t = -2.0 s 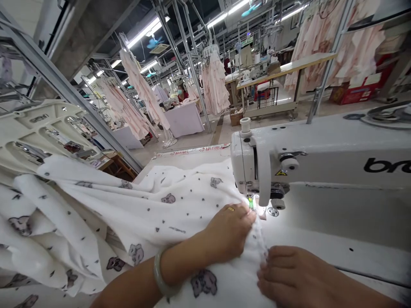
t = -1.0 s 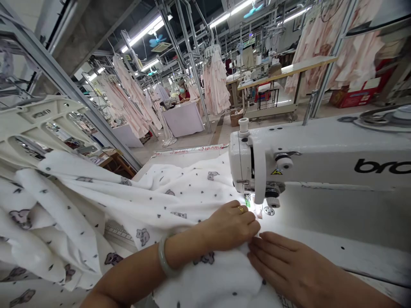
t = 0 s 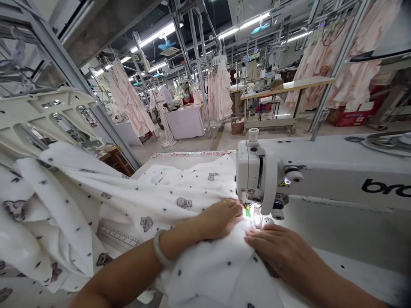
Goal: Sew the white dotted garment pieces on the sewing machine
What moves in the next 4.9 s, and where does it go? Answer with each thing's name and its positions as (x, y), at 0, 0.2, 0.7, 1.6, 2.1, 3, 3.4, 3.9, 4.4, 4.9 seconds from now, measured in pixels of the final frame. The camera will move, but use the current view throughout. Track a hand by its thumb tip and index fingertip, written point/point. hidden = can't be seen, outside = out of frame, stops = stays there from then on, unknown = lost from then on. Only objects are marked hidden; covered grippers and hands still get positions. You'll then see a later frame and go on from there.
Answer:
white dotted garment with bear print: (186, 205) (186, 205) (184, 206) (185, 208) (184, 207) (183, 193) stops
left hand: (240, 218)/(240, 221) (241, 214)/(240, 219) (237, 233)/(235, 241) (250, 243)/(251, 240) (249, 249)/(255, 246) (243, 226)/(248, 223) (240, 224)/(246, 221) (221, 228)/(232, 226) (244, 245)/(246, 245) (228, 232)/(244, 223)
right hand: (257, 239)/(246, 246) (257, 236)/(243, 237) (260, 235)/(251, 240) (262, 257)/(266, 270) (265, 247)/(257, 249) (262, 234)/(249, 220) (262, 234)/(251, 227) (261, 270)/(243, 266) (263, 295)/(248, 289) (264, 278)/(244, 255)

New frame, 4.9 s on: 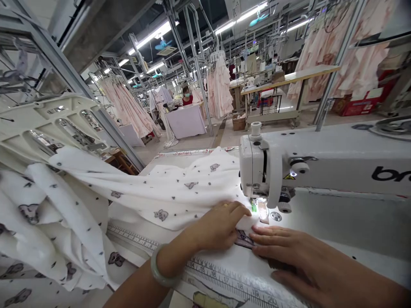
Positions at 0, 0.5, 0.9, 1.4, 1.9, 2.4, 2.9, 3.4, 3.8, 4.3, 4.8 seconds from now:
left hand: (235, 227)/(251, 218) (254, 231)/(255, 231) (254, 230)/(252, 230) (250, 231)/(252, 229) (255, 230)/(249, 234) (253, 235)/(254, 232) (250, 223)/(255, 220) (250, 219)/(252, 218) (249, 216)/(252, 215) (248, 218)/(250, 215) (247, 219)/(251, 216)
right hand: (273, 271)/(251, 249) (266, 252)/(270, 261) (265, 251)/(266, 255) (266, 247)/(265, 251) (266, 248)/(265, 252) (269, 240)/(255, 228) (266, 231)/(255, 223) (267, 231)/(257, 228) (266, 229)/(253, 224) (263, 228)/(254, 221) (265, 225)/(258, 221)

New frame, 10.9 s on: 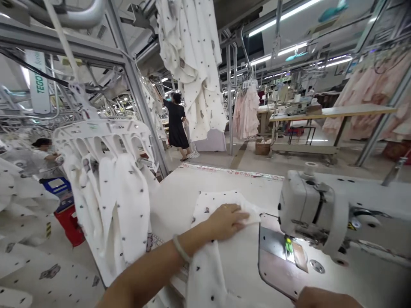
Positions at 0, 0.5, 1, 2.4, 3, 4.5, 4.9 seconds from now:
white dotted garment piece with ruffles: (209, 244) (224, 257) (225, 254) (237, 242) (235, 241) (230, 238) (214, 244)
left hand: (244, 228)/(248, 217) (265, 280)/(276, 272) (266, 284)/(275, 271) (279, 256)/(288, 258) (276, 251)/(287, 252) (268, 245)/(286, 250) (253, 214)/(261, 214)

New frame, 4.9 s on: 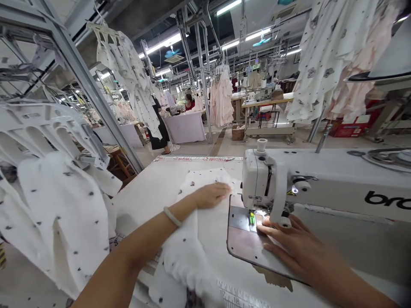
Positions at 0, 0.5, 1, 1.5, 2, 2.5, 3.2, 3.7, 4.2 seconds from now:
white dotted garment piece with ruffles: (189, 231) (189, 250) (208, 254) (208, 252) (209, 250) (211, 241) (210, 236) (209, 230) (210, 230)
left hand: (223, 195)/(231, 194) (228, 283)/(218, 263) (233, 244)/(228, 225) (239, 261)/(251, 258) (245, 254)/(255, 246) (242, 237)/(252, 230) (242, 235)/(252, 229) (245, 231)/(251, 232) (241, 235)/(252, 235)
right hand: (264, 242)/(256, 230) (259, 260)/(254, 256) (264, 248)/(252, 227) (262, 262)/(252, 263) (273, 264)/(258, 253) (263, 248)/(249, 232) (264, 251)/(255, 247) (264, 244)/(254, 235) (262, 246)/(252, 238)

